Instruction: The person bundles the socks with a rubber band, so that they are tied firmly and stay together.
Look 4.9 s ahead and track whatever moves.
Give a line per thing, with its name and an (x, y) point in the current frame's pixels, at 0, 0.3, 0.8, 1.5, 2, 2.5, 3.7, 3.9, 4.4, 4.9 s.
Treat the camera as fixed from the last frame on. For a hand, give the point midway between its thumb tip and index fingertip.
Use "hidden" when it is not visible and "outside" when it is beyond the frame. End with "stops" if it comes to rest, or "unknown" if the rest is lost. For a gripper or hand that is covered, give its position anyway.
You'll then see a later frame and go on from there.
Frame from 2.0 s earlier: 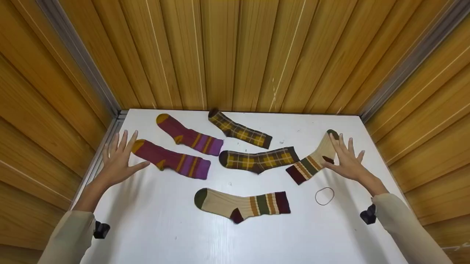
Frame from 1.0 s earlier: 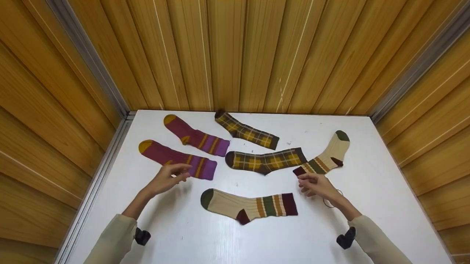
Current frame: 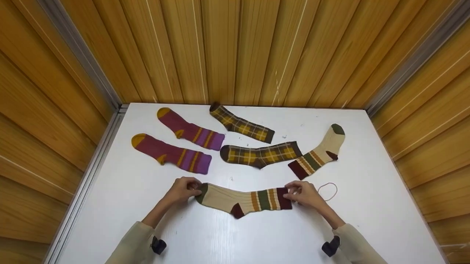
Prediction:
beige striped sock: (323, 152) (323, 152) (323, 152) (323, 152) (323, 152) (324, 151) (330, 146) (332, 145) (325, 154) (300, 152)
left hand: (205, 192) (204, 191) (204, 187) (246, 174) (255, 178) (252, 176) (264, 176) (266, 176) (274, 172) (290, 162)
right hand: (289, 194) (290, 194) (292, 189) (321, 164) (309, 173) (302, 173) (322, 173) (334, 167) (341, 150) (334, 134)

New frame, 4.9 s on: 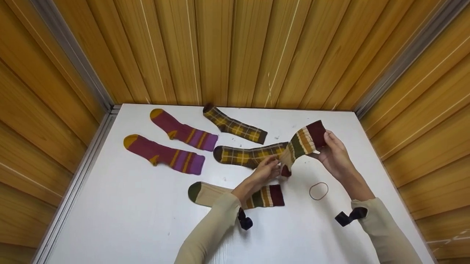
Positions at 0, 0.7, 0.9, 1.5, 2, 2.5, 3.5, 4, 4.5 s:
beige striped sock: (292, 152) (292, 160) (279, 164) (240, 193) (238, 197) stops
left hand: (283, 162) (272, 167) (248, 164) (203, 179) (198, 189) (196, 190) (218, 156) (223, 157) (225, 156)
right hand: (324, 134) (339, 138) (331, 150) (289, 192) (282, 195) (284, 195) (298, 156) (295, 154) (296, 162)

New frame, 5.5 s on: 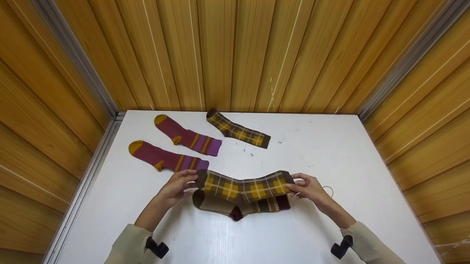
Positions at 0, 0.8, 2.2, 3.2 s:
brown and yellow plaid sock: (245, 190) (240, 202) stops
left hand: (203, 178) (198, 196) (206, 129) (217, 128)
right hand: (291, 186) (286, 198) (278, 152) (270, 148)

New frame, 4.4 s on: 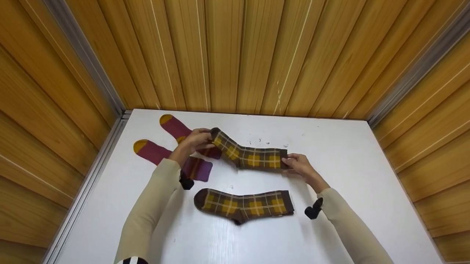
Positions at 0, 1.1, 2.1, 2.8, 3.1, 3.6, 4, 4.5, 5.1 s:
brown and yellow plaid sock: (245, 156) (243, 197) (241, 204) stops
left hand: (216, 137) (203, 191) (202, 190) (208, 201) (209, 201) (184, 182) (148, 162) (137, 152) (142, 152)
right hand: (286, 162) (296, 197) (289, 193) (278, 203) (279, 203) (267, 187) (243, 176) (221, 172) (210, 168)

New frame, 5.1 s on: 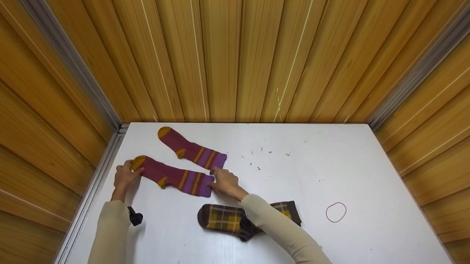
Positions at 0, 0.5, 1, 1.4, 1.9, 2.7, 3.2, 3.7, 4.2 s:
maroon and purple striped sock: (171, 175) (173, 180) (179, 178) (194, 174) (221, 176) (249, 209) (249, 215) (249, 214) (249, 220)
left hand: (141, 168) (140, 172) (142, 164) (154, 161) (180, 163) (203, 200) (207, 206) (207, 206) (206, 210)
right hand: (213, 182) (216, 186) (222, 178) (239, 172) (270, 173) (302, 201) (297, 212) (299, 214) (302, 214)

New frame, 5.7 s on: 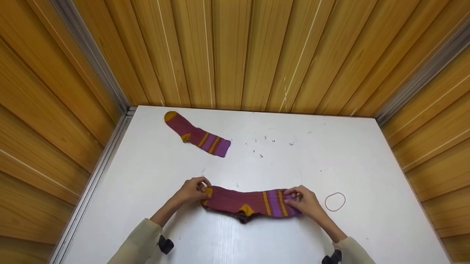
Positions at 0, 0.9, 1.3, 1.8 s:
left hand: (214, 195) (166, 140) (164, 134) (181, 133)
right hand: (289, 201) (259, 164) (237, 150) (230, 146)

